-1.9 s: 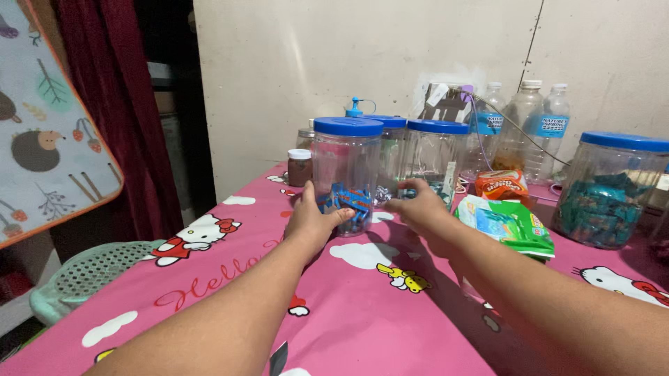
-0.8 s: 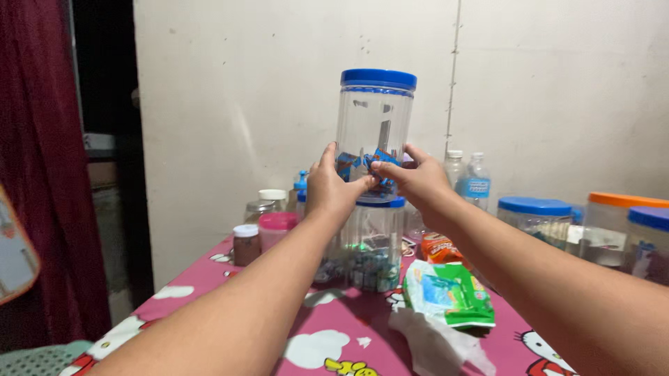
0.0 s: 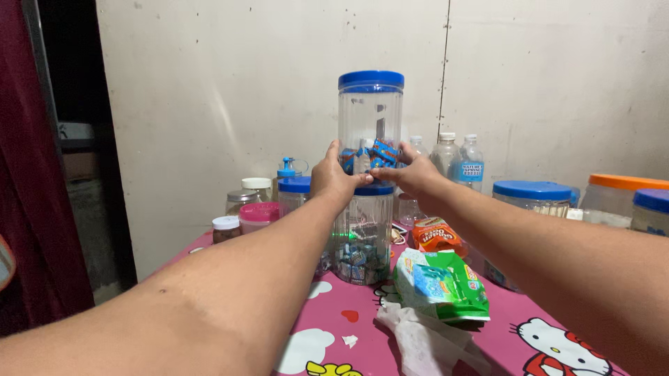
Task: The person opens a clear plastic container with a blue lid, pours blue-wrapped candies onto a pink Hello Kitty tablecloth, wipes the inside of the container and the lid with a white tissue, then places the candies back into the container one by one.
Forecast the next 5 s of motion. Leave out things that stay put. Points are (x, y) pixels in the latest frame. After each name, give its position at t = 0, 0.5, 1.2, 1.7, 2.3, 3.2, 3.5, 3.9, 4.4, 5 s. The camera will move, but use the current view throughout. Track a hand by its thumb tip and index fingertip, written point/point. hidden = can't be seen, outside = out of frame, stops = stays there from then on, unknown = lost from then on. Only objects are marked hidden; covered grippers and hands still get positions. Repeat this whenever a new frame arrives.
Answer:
clear ribbed plastic container for teal candies: (530, 212) (530, 212) (547, 253) (514, 257) (345, 285) (248, 317) (250, 294) (253, 293) (251, 285) (249, 286)
round blue screw lid: (532, 190) (532, 190) (550, 196) (540, 201) (379, 199) (319, 241) (318, 258) (321, 270) (315, 262) (315, 258)
bunch of teal-wrapped candies: (515, 249) (515, 249) (555, 267) (530, 283) (332, 324) (202, 373) (252, 310) (262, 299) (263, 294) (260, 293)
left hand: (371, 181)/(333, 141) (382, 170)/(348, 138) (518, 272)/(471, 211) (526, 272)/(467, 179) (379, 255)/(330, 203) (284, 316)/(273, 210) (276, 326)/(286, 214) (289, 325)/(288, 232) (279, 323)/(277, 226) (278, 318)/(275, 227)
right hand: (374, 173)/(393, 145) (398, 177)/(420, 155) (510, 220)/(568, 197) (504, 201)/(560, 205) (418, 206)/(400, 222) (312, 221)/(296, 216) (312, 228)/(315, 198) (302, 250)/(316, 234) (300, 280)/(319, 203) (291, 258)/(323, 217)

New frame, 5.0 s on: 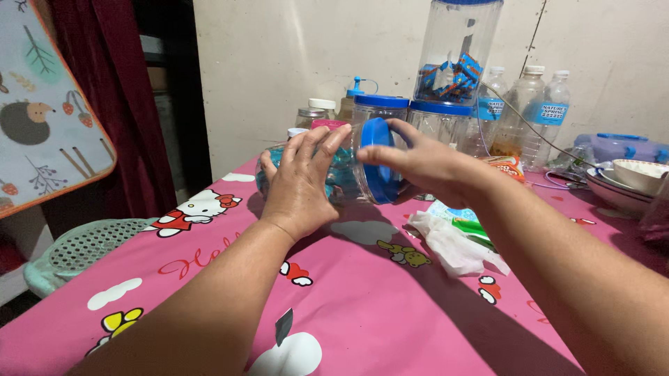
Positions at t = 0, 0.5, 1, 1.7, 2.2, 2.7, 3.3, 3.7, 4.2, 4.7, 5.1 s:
clear ribbed plastic container for teal candies: (328, 167) (335, 180) (333, 176) (334, 171) (329, 164) (322, 150) (325, 148) (326, 146) (362, 146) (422, 174) (460, 161)
round blue screw lid: (379, 161) (389, 178) (392, 172) (394, 169) (415, 180) (415, 189) (385, 228) (397, 243) stops
bunch of teal-wrapped candies: (339, 172) (345, 180) (345, 180) (347, 180) (330, 174) (317, 165) (321, 164) (321, 164) (386, 184) (444, 179) (460, 176)
left hand: (338, 212)/(346, 128) (344, 225)/(365, 142) (336, 214)/(357, 139) (340, 213)/(355, 131) (335, 204)/(330, 118) (335, 197)/(304, 105) (337, 197)/(304, 103) (337, 195)/(302, 103) (374, 149)/(312, 122) (356, 133)/(385, 162) (386, 148)/(430, 167)
right hand: (361, 154)/(386, 130) (379, 126)/(370, 179) (368, 172)/(384, 130) (368, 171)/(393, 122) (412, 173)/(414, 134) (465, 149)/(403, 167) (422, 201)/(406, 208) (456, 197)/(437, 196) (436, 149)/(385, 175) (461, 142)/(438, 141) (486, 142)/(452, 151)

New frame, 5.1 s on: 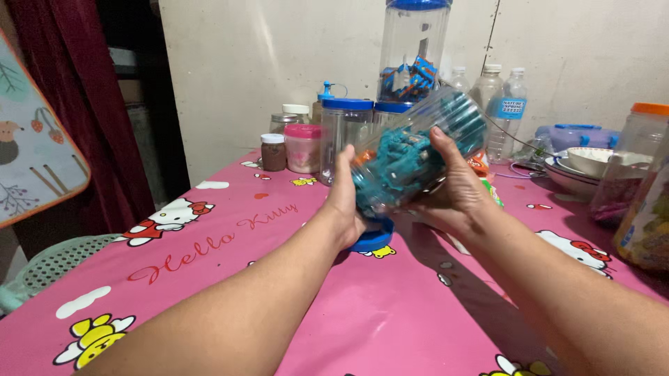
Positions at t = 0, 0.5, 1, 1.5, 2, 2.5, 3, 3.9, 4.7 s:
clear ribbed plastic container for teal candies: (416, 153) (433, 153) (415, 156) (441, 127) (413, 126) (372, 124) (363, 118) (326, 129) (407, 125)
round blue screw lid: (373, 236) (330, 235) (299, 210) (315, 166) (290, 209) stops
bunch of teal-wrapped candies: (402, 165) (420, 174) (366, 209) (368, 243) stops
crumpled white tissue: (455, 240) (455, 240) (455, 240) (455, 240) (455, 240) (457, 230) (450, 190) (426, 155) (355, 89)
left hand: (346, 145)/(391, 161) (339, 182)/(332, 176) (288, 170)/(287, 164) (292, 159)/(308, 142) (363, 142)/(330, 127) (401, 162)/(321, 99) (389, 151)/(311, 102) (315, 105)/(341, 117) (371, 121)/(404, 128)
right hand: (435, 133)/(409, 144) (444, 132)/(434, 139) (437, 126)/(425, 133) (456, 100)/(432, 115) (435, 93)/(421, 108) (442, 222)/(442, 202) (466, 163)/(463, 163) (436, 135)/(435, 124) (390, 66)/(367, 47)

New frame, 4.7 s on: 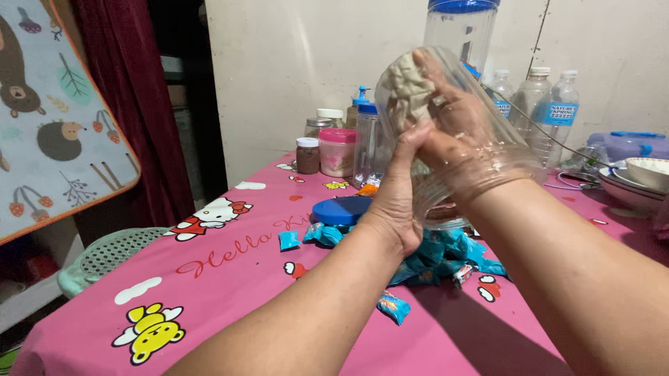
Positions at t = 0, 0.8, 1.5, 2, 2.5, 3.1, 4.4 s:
clear ribbed plastic container for teal candies: (456, 129) (453, 138) (452, 134) (432, 148) (430, 152) (382, 101) (370, 167)
crumpled white tissue: (408, 92) (414, 79) (392, 80) (395, 115) (409, 136) (364, 117) (438, 118)
left hand: (421, 125)/(450, 133) (423, 130)/(440, 128) (423, 128)/(429, 130) (441, 128)/(376, 162) (460, 154)/(381, 155) (382, 83)/(381, 96) (338, 172)/(353, 141)
right hand: (438, 69)/(414, 50) (394, 91)/(396, 66) (414, 180)/(409, 124) (392, 195)/(394, 144) (354, 155)/(356, 132) (389, 122)/(366, 117) (440, 102)/(429, 103)

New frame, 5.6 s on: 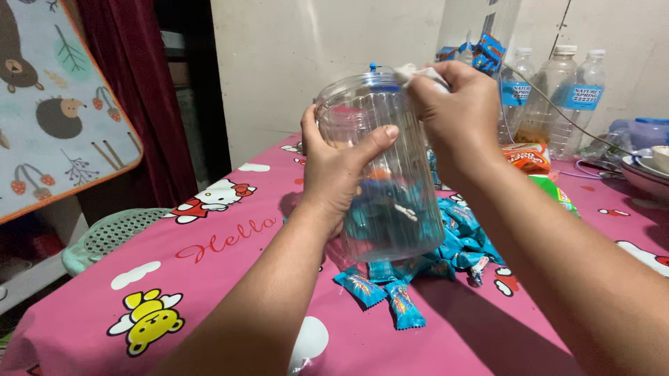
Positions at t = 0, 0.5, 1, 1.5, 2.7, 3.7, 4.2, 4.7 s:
clear ribbed plastic container for teal candies: (379, 167) (382, 173) (382, 170) (388, 174) (395, 178) (349, 137) (347, 140) (351, 142)
crumpled white tissue: (420, 76) (417, 75) (430, 81) (433, 75) (439, 80) (394, 61) (388, 66) (388, 65)
left hand: (391, 131)/(324, 102) (395, 135)/(318, 106) (396, 134)/(322, 103) (406, 139)/(322, 104) (415, 149)/(328, 106) (365, 120)/(295, 76) (371, 122)/(293, 76) (376, 131)/(298, 76)
right hand: (412, 83)/(412, 82) (403, 81)/(411, 75) (416, 82)/(418, 84) (422, 86)/(422, 87) (426, 91)/(430, 90) (386, 63)/(386, 68) (392, 74)/(384, 83) (395, 74)/(379, 90)

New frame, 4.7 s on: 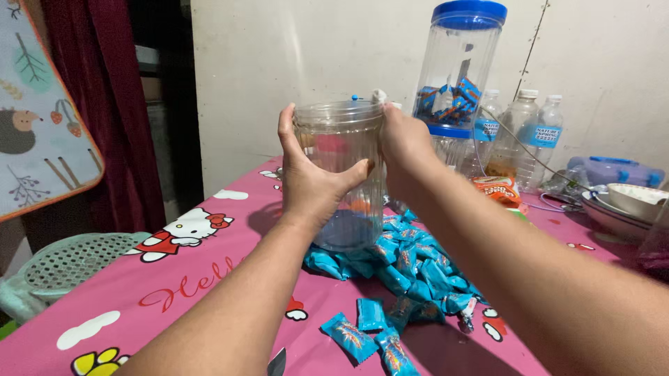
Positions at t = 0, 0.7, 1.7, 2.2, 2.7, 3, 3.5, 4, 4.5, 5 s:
clear ribbed plastic container for teal candies: (341, 175) (329, 164) (360, 169) (362, 174) stops
crumpled white tissue: (379, 99) (359, 114) (386, 106) (378, 105) (386, 106) (390, 104) (389, 104) (398, 105) (390, 105) (400, 104)
left hand: (367, 165)/(288, 105) (358, 157)/(274, 109) (387, 178)/(323, 88) (391, 181)/(322, 90) (388, 178)/(318, 92) stops
right hand: (386, 108)/(370, 123) (368, 117)/(358, 138) (396, 108)/(375, 106) (379, 101)/(349, 108) (385, 106)/(353, 110) (388, 108)/(353, 110) (386, 105)/(350, 108) (396, 110)/(368, 107) (386, 111)/(357, 112) (391, 107)/(365, 107)

